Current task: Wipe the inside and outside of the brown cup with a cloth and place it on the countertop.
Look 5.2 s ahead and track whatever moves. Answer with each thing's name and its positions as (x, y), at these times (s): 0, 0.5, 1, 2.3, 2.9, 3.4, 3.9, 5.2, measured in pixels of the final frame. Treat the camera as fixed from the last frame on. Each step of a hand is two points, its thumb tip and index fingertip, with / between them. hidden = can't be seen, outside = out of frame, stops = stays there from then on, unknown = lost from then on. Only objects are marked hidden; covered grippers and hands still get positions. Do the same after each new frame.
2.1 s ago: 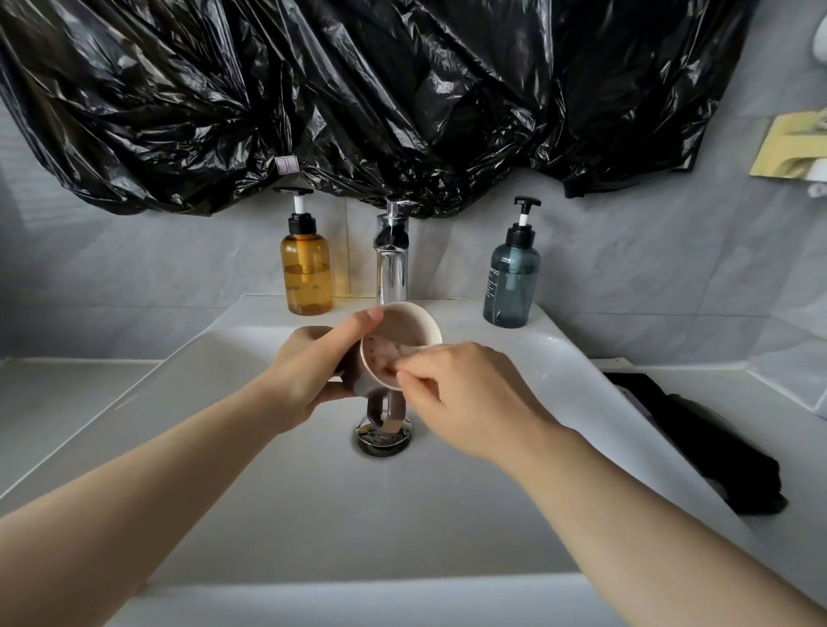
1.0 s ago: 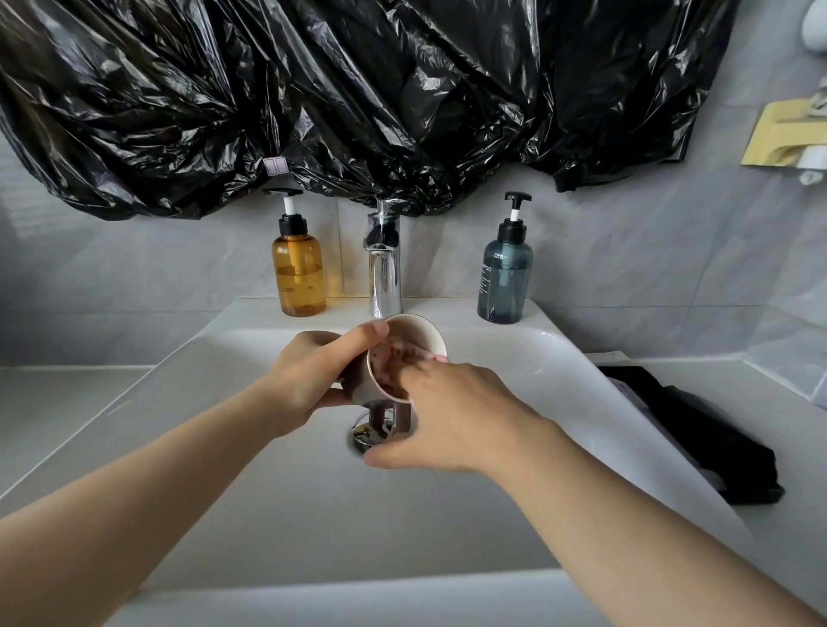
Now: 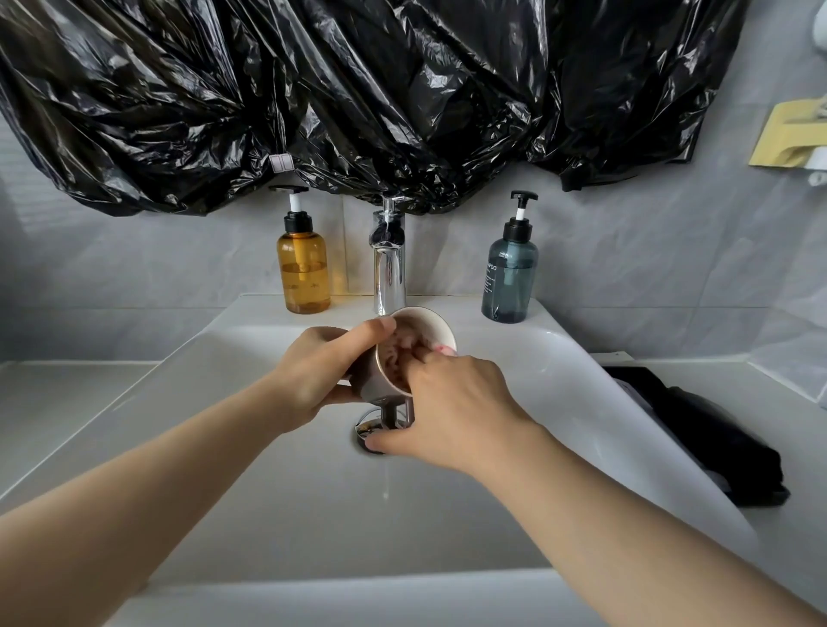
brown mug: (398, 354) (396, 353) (396, 350) (355, 324) (388, 327) (379, 325) stops
pink dotted cloth: (404, 343) (391, 366) (412, 349) (455, 294) (438, 310) (427, 329) (420, 346) (419, 326)
left hand: (389, 319)/(389, 354) (383, 316)/(385, 353) (389, 316)/(385, 348) (330, 285)/(351, 322) (372, 272)/(412, 323) (395, 294)/(395, 338) (375, 295)/(387, 331) (369, 297)/(378, 329)
right hand: (370, 433)/(395, 369) (372, 449)/(400, 405) (380, 447)/(374, 375) (502, 253)/(506, 278) (432, 307)/(425, 276) (433, 297)/(437, 289) (428, 306)/(428, 324) (407, 315)/(400, 325)

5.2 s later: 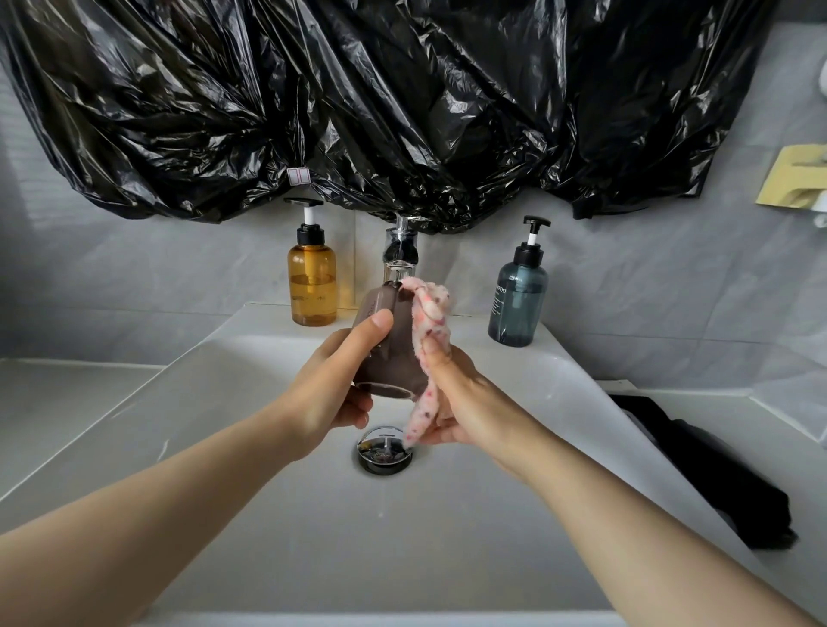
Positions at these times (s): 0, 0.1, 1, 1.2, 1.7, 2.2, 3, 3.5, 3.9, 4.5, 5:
brown mug: (390, 341) (389, 339) (413, 347) (414, 339) (422, 341) (429, 336) (430, 337) (441, 335) (421, 343) (437, 327) (439, 343)
pink dotted cloth: (430, 346) (426, 343) (456, 342) (461, 333) (471, 341) (479, 347) (478, 350) (493, 339) (468, 347) (487, 333) (490, 334)
left hand: (385, 316)/(389, 348) (383, 315)/(387, 341) (401, 328)/(412, 342) (396, 324)/(412, 331) (377, 311)/(406, 340) (367, 306)/(414, 332) (364, 311)/(400, 336) (398, 320)/(416, 302) (412, 348)/(415, 317) (399, 318)/(404, 308) (420, 345)/(430, 335)
right hand: (420, 335)/(410, 345) (414, 341)/(407, 352) (435, 315)/(429, 340) (443, 305)/(431, 336) (459, 314)/(448, 359) (480, 300)/(442, 335) (482, 291)/(450, 346) (507, 289)/(473, 340) (469, 285)/(445, 326) (504, 279)/(463, 319) (509, 285)/(476, 310)

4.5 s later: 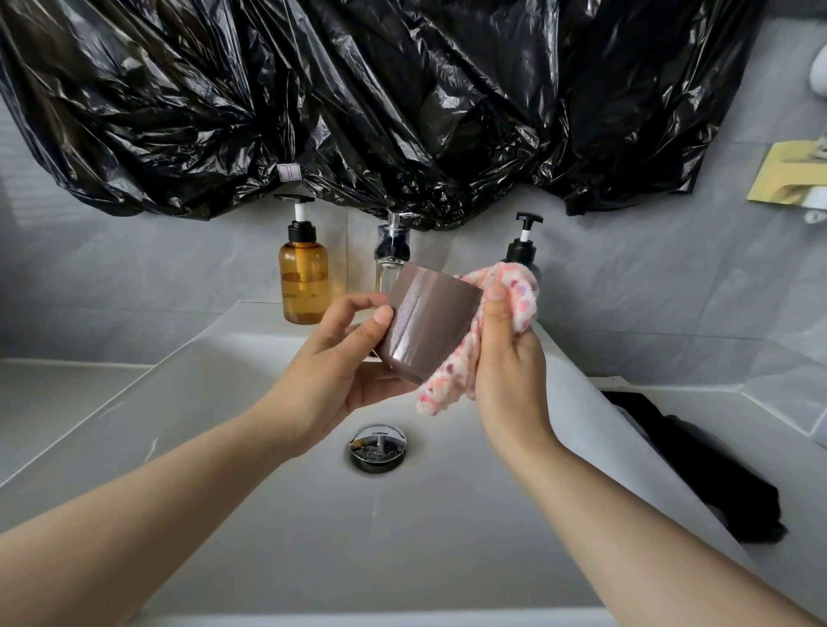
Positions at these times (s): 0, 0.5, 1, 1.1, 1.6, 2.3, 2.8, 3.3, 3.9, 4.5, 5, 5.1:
brown mug: (428, 323) (430, 340) (422, 326) (426, 328) (407, 336) (408, 330) (385, 333) (392, 329) (386, 315) (391, 327) (382, 317) (381, 317)
pink dotted cloth: (478, 330) (481, 331) (483, 324) (493, 317) (464, 326) (472, 325) (447, 329) (446, 329) (463, 334) (462, 323) (456, 333) (455, 333)
left hand: (389, 315)/(395, 305) (410, 341)/(421, 332) (398, 331)/(419, 335) (403, 327)/(420, 332) (406, 327)/(407, 318) (381, 307)/(407, 318) (399, 330)/(388, 328) (401, 324)/(403, 329) (381, 301)/(387, 316) (385, 316)/(401, 327) (370, 306)/(387, 317) (368, 306)/(383, 318)
right hand: (495, 274)/(454, 316) (500, 281)/(467, 307) (484, 282)/(463, 325) (488, 281)/(464, 320) (463, 285)/(454, 296) (476, 286)/(457, 313) (428, 312)/(444, 317) (448, 308)/(455, 320) (464, 307)/(448, 309) (461, 318)/(488, 316) (464, 302)/(447, 294) (463, 298)/(449, 301)

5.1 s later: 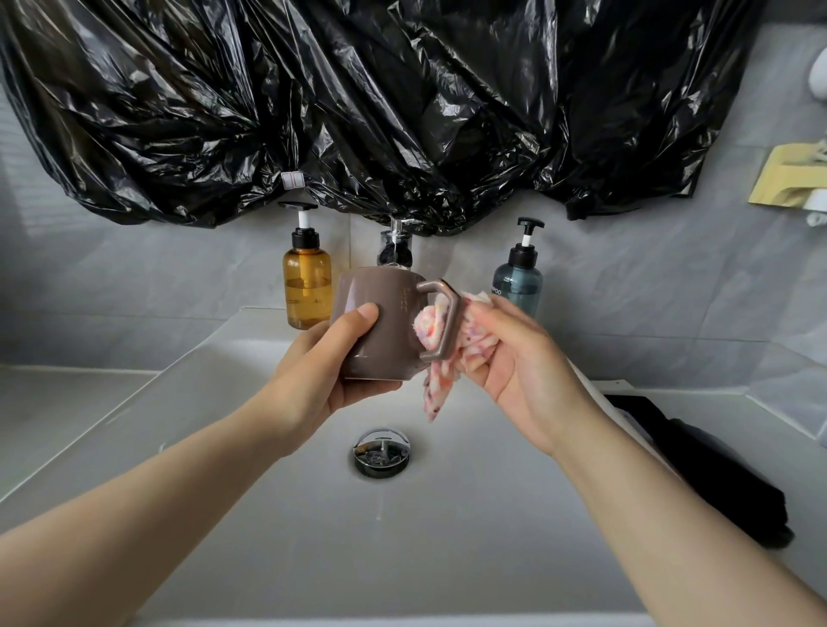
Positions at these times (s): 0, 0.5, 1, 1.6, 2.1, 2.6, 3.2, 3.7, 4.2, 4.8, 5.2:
brown mug: (384, 323) (391, 331) (387, 339) (382, 316) (397, 338) (387, 323) (396, 322) (390, 332) (397, 336) (419, 310) (432, 302)
pink dotted cloth: (457, 339) (467, 325) (461, 328) (430, 391) (461, 398) (439, 371) (452, 375) (435, 361) (448, 378) (459, 366) (471, 378)
left hand: (371, 313)/(386, 324) (388, 329)/(394, 328) (391, 335)/(385, 328) (374, 304)/(389, 316) (398, 326)/(411, 350) (389, 314)/(412, 335) (393, 328)/(403, 340) (394, 295)/(415, 330) (373, 281)/(418, 328) (379, 316)/(406, 332) (392, 323)/(410, 327)
right hand: (465, 304)/(451, 307) (475, 301)/(458, 283) (464, 311)/(444, 302) (456, 323)/(463, 295) (458, 303)/(462, 305) (438, 314)/(445, 257) (456, 305)/(443, 260) (444, 314)/(435, 272) (451, 306)/(440, 269) (488, 287)/(474, 259) (517, 279)/(482, 256)

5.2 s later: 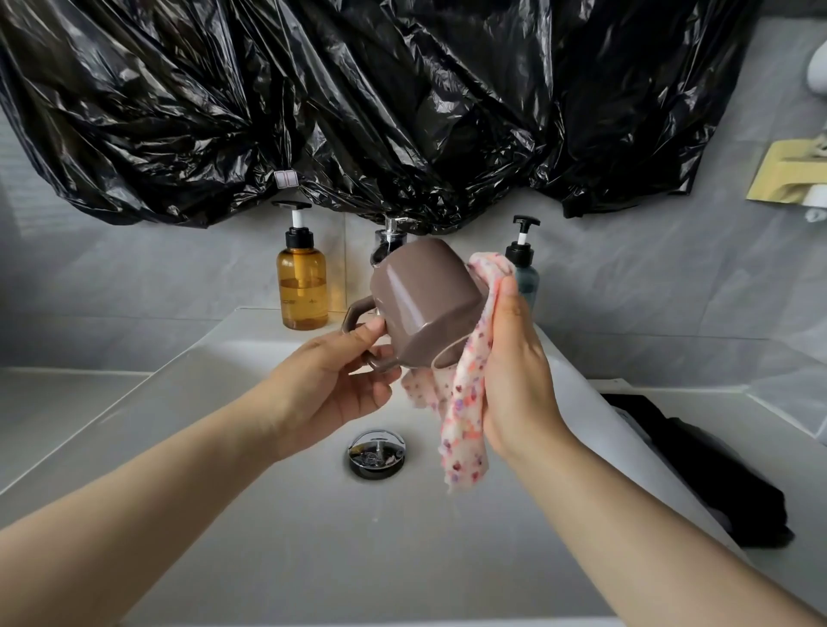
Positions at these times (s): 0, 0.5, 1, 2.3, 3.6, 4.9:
brown mug: (425, 301) (414, 302) (410, 304) (372, 311) (392, 336) outside
pink dotted cloth: (465, 378) (458, 364) (462, 348) (430, 380) (600, 405) outside
left hand: (384, 323)/(403, 327) (369, 322)/(386, 323) (384, 320)/(406, 341) (360, 294)/(395, 325) (385, 338)/(398, 344) unknown
right hand: (510, 277)/(476, 254) (478, 291)/(470, 255) (460, 283)/(471, 245) (428, 327)/(427, 337) (578, 318)/(565, 293) outside

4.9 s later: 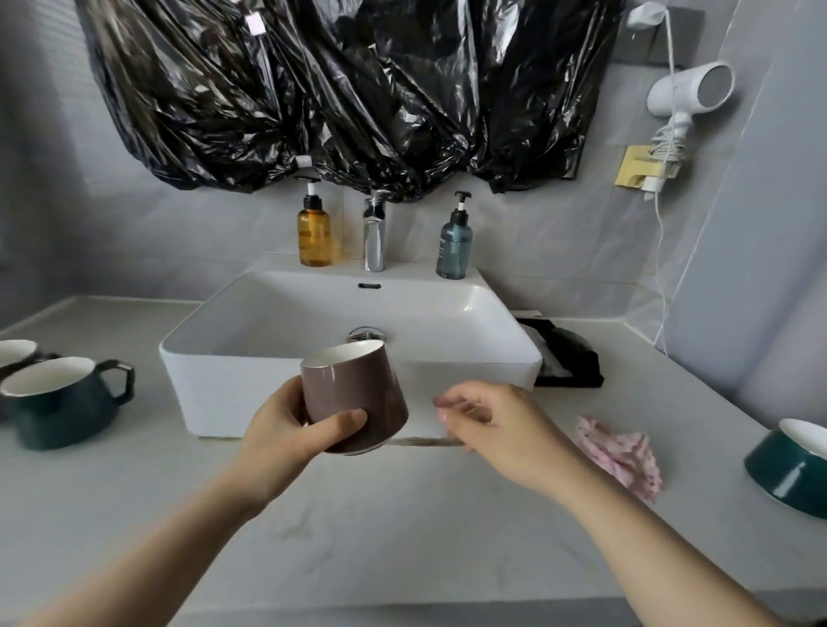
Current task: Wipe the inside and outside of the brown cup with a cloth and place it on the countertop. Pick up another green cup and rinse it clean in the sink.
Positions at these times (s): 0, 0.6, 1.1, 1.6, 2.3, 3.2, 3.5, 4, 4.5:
brown mug: (354, 394) outside outside outside outside hidden hidden hidden hidden
green mug: (791, 465) (791, 465) (791, 465) (791, 465) (791, 465) (791, 465) (807, 469) (716, 402) (484, 292)
left hand: (358, 423)/(351, 391) (28, 498)/outside outside outside (380, 520)/(376, 490) (690, 490)/(689, 482) (685, 477)/(691, 467) (615, 424)/(615, 413) (409, 282)/(418, 285)
right hand: (440, 413)/(433, 410) (198, 447)/(187, 445) (159, 449)/(148, 451) (180, 467)/(175, 460) (548, 549)/(537, 536) outside outside (769, 426)/(769, 447) (522, 294)/(528, 308)

